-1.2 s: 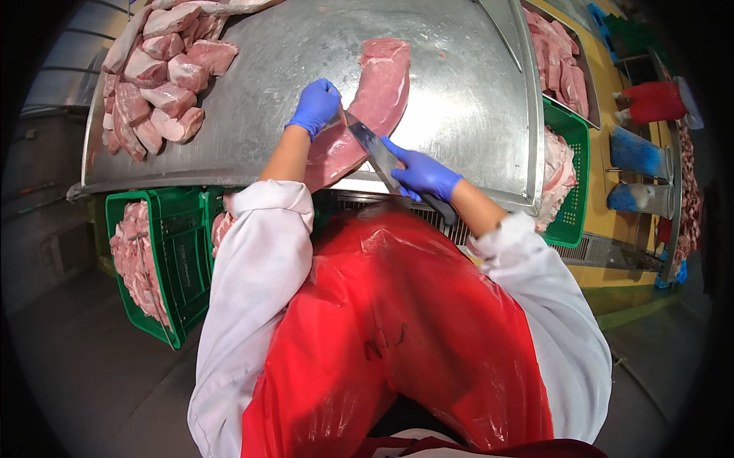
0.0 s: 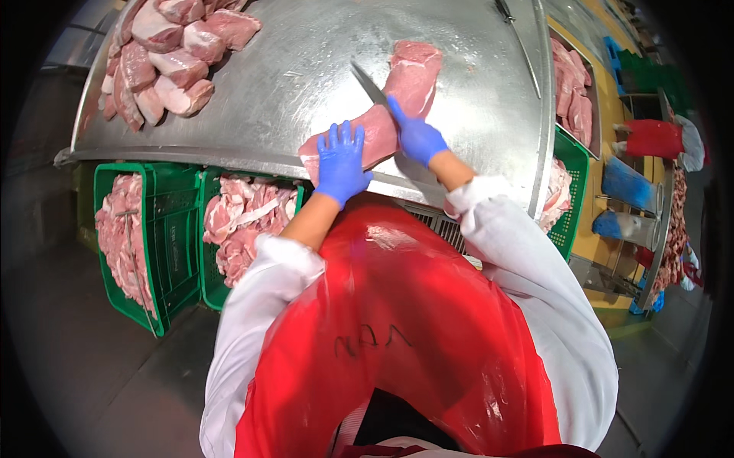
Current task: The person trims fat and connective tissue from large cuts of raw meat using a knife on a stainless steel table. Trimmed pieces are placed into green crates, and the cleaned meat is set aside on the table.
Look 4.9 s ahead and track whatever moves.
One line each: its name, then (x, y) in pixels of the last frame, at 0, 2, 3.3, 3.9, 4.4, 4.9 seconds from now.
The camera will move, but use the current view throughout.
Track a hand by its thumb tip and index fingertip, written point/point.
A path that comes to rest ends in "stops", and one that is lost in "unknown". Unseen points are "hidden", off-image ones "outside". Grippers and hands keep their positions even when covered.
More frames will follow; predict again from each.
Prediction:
large black-handled knife: (388, 105) (481, 169) (512, 179) (510, 166) (470, 109) (429, 49)
long fat-covered pork loin: hidden (161, 29) (381, 54) (374, 112) (349, 86) (362, 77)
left hand: (361, 166)/(350, 130) (187, 27)/(159, 50) (394, 76)/(389, 32) (386, 64)/(357, 36) (369, 21)/(362, 23) (386, 33)/(382, 8)
right hand: (406, 134)/(396, 100) (479, 197)/(494, 170) (507, 201)/(524, 176) (506, 181)/(514, 167) (466, 116)/(469, 108) (426, 47)/(436, 32)

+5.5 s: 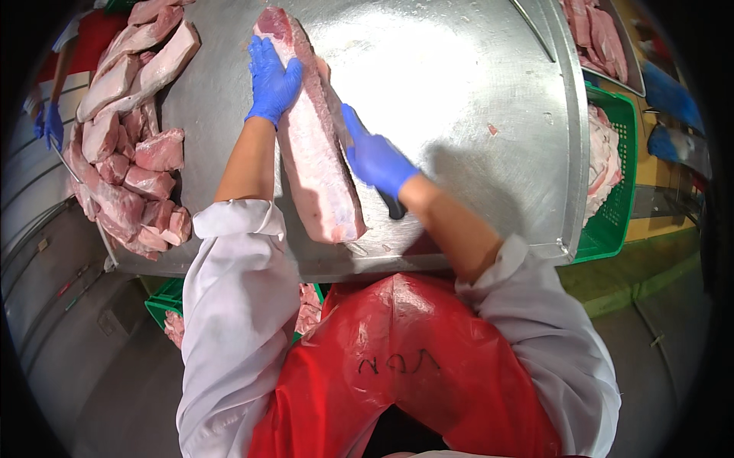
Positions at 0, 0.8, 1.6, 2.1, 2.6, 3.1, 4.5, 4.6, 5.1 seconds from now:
large black-handled knife: (356, 151) (370, 221) (333, 161) (374, 279) (487, 261) (530, 248) (543, 280) (546, 272) (557, 196)
long fat-covered pork loin: (310, 137) (306, 138) (277, 125) (274, 100) (255, 110) (255, 110) (269, 107) (293, 111) (350, 126)
thin meat trimming: hidden hidden (310, 132) (310, 132) (291, 130) hidden hidden hidden hidden
left hand: (299, 58)/(264, 36) (318, 159)/(288, 125) (296, 174)/(276, 146) (264, 142)/(245, 125) (298, 169)/(283, 149) (333, 102)/(307, 83) (348, 31)/(350, 30) (394, 66)/(395, 64) (448, 108)/(427, 98)
right hand: (354, 139)/(350, 99) (376, 228)/(372, 186) (331, 172)/(333, 126) (387, 287)/(372, 256) (487, 280)/(501, 236) (528, 270)/(544, 230) (528, 302)/(559, 276) (531, 294)/(561, 269) (543, 209)/(576, 184)

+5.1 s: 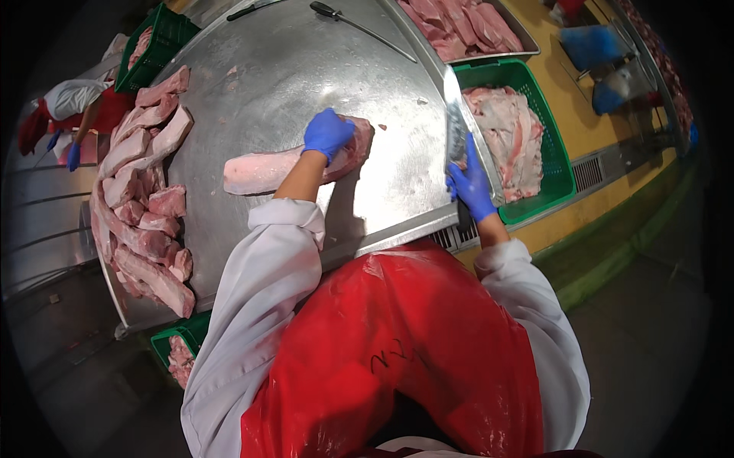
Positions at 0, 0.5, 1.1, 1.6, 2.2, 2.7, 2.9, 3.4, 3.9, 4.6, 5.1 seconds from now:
large black-handled knife: (458, 152) (380, 123) (361, 130) (370, 187) (339, 167) (322, 149) (328, 207) (299, 159) (279, 205) (249, 195) (302, 211)
long fat-covered pork loin: (298, 164) (290, 166) (284, 169) (299, 159) (299, 158) (305, 150) (308, 152) (305, 141) (297, 151) (282, 158) (288, 158)
long strip of fat: hidden hidden hidden hidden (346, 124) (336, 133) (323, 141) (315, 143) (295, 158) (249, 175) (184, 188)
left hand: (349, 125)/(337, 125) (340, 124)/(332, 127) (347, 118)/(340, 115) (350, 103)/(349, 103) (375, 113)/(375, 113) (384, 122)/(381, 119) (378, 119)/(374, 117) (386, 126)/(380, 124) (377, 131)/(367, 129) (333, 161)/(308, 168) (137, 47)/(134, 59)
right hand: (451, 168)/(470, 136) (376, 132)/(384, 98) (364, 144)/(355, 108) (372, 196)/(368, 156) (342, 207)/(343, 188) (321, 170)/(329, 144) (318, 193)/(328, 160) (298, 173)/(302, 141) (273, 208)/(280, 176) (246, 208)/(252, 183) (239, 232)/(231, 204)

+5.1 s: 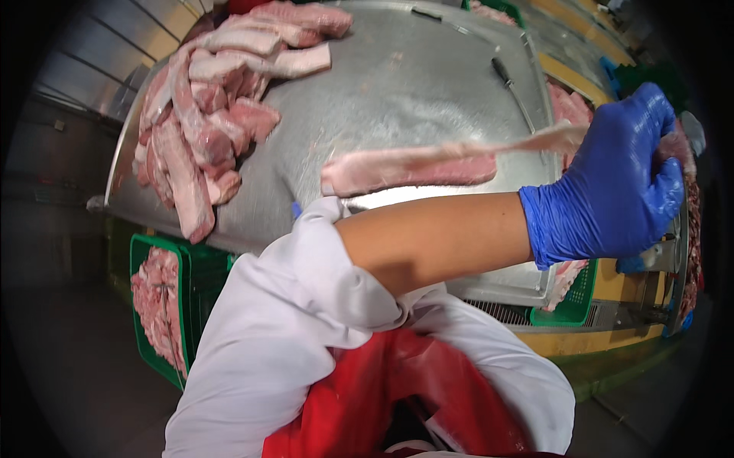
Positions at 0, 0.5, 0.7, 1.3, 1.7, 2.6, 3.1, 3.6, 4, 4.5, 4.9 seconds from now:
large black-handled knife: (399, 219) (448, 273) (488, 270) (477, 255) (414, 235) (410, 230) (496, 259) (551, 200) (623, 248) (501, 171) (487, 181)
long strip of fat: (482, 148) (486, 207) (469, 213) (462, 210) (484, 218) (479, 220) (492, 225) (526, 193) (594, 225) hidden hidden
small meat scrap: hidden hidden hidden hidden hidden (398, 240) (287, 225) hidden hidden hidden hidden
left hand: (670, 155)/(662, 145) (379, 175)/(370, 180) (388, 240)/(379, 218) (384, 252)/(377, 249) (421, 264)/(419, 258) (397, 240)/(390, 235) (285, 225)/(278, 228) (252, 262)/(239, 254) (348, 180)/(328, 149) (354, 214)/(347, 177) (367, 214)/(367, 175)
right hand: (323, 198)/(330, 167) (470, 288)/(450, 256) (497, 289)/(493, 255) (485, 268)/(478, 238) (430, 251)/(410, 224) (424, 245)/(409, 217) (490, 254)/(500, 224) (573, 194)/(566, 183) (618, 251)/(635, 239) (498, 176)/(509, 152) (484, 181)/(494, 160)

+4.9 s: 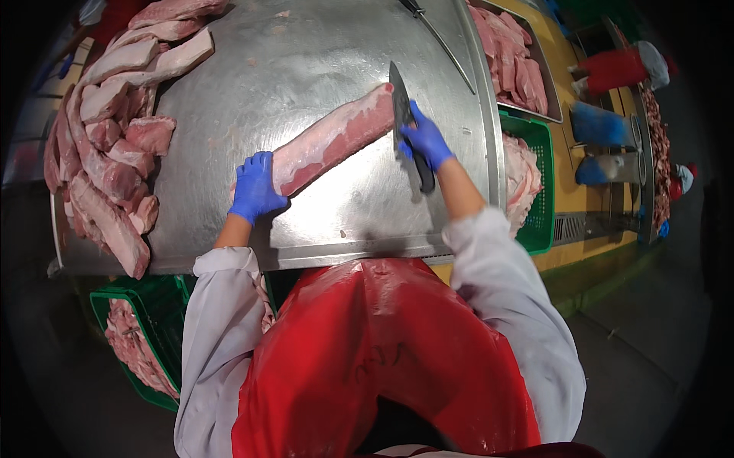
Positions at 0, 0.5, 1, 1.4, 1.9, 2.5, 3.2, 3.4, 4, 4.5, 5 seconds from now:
large black-handled knife: (407, 126) (465, 183) (413, 134) (406, 159) (391, 146) (396, 189) (379, 167) (355, 141) (336, 162) (322, 191) (300, 183)
long fat-covered pork loin: (325, 142) (336, 156) (333, 153) (330, 157) (326, 156) (316, 163) (313, 162) (309, 158) (303, 158) (300, 160) (300, 144)
strip of fat and membrane: hidden hidden hidden hidden (360, 101) (338, 112) (336, 130) (336, 127) (338, 124) (335, 125) (314, 122)
left hand: (282, 196)/(271, 157) (345, 136)/(324, 118) (354, 99)/(350, 104) (358, 99)/(353, 106) (361, 93)/(361, 97) (326, 77)/(331, 78) (347, 107)/(349, 98) (355, 106)/(357, 98) (370, 103)/(374, 97) (368, 89)/(375, 86) (307, 115)/(311, 102)
right hand: (403, 127)/(411, 101) (461, 192)/(479, 159) (407, 139)/(425, 111) (411, 166)/(404, 136) (395, 149)/(385, 119) (401, 196)/(389, 163) (381, 179)/(372, 141) (357, 152)/(354, 120) (337, 169)/(339, 134) (332, 210)/(328, 172) (305, 193)/(302, 158)

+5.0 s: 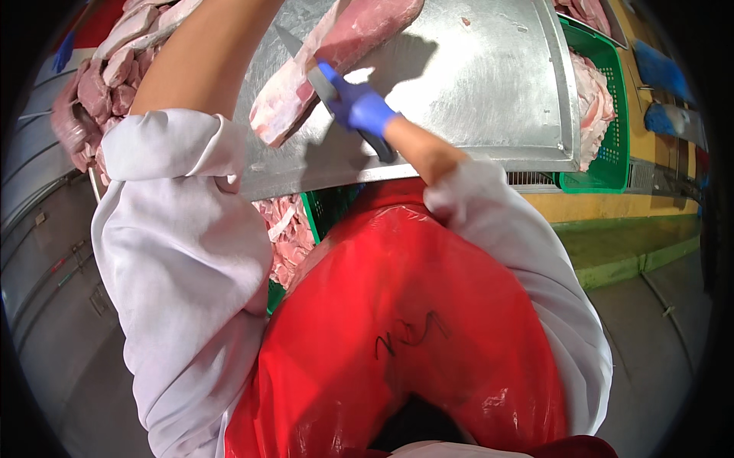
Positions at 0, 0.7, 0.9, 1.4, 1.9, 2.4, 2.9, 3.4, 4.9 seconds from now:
large black-handled knife: (328, 92) (295, 102) (297, 154) (247, 138) (391, 46) (389, 4) (381, 50) (395, 100) (420, 45)
long fat-covered pork loin: (327, 55) (331, 49) (326, 55) (334, 43) (334, 43) (341, 59) (330, 67) (320, 68) (346, 48)
strip of fat and membrane: (327, 21) (289, 40) (264, 53) (243, 22) (663, 169) hidden hidden hidden hidden
left hand: (316, 14)/(319, 2) (293, 111)/(282, 95) (292, 132)/(278, 116) (311, 140)/(293, 121) outside (333, 136)/(292, 95) (317, 140)/(293, 131) (270, 73)/(262, 75) (342, 28)/(331, 38)
right hand: (334, 102)/(327, 66) (291, 109)/(289, 69) (297, 153)/(290, 113) (244, 157)/(228, 121) (384, 55)/(393, 17) (388, 8)/outside (371, 59)/(377, 28) (398, 107)/(400, 60) (420, 58)/(426, 17)

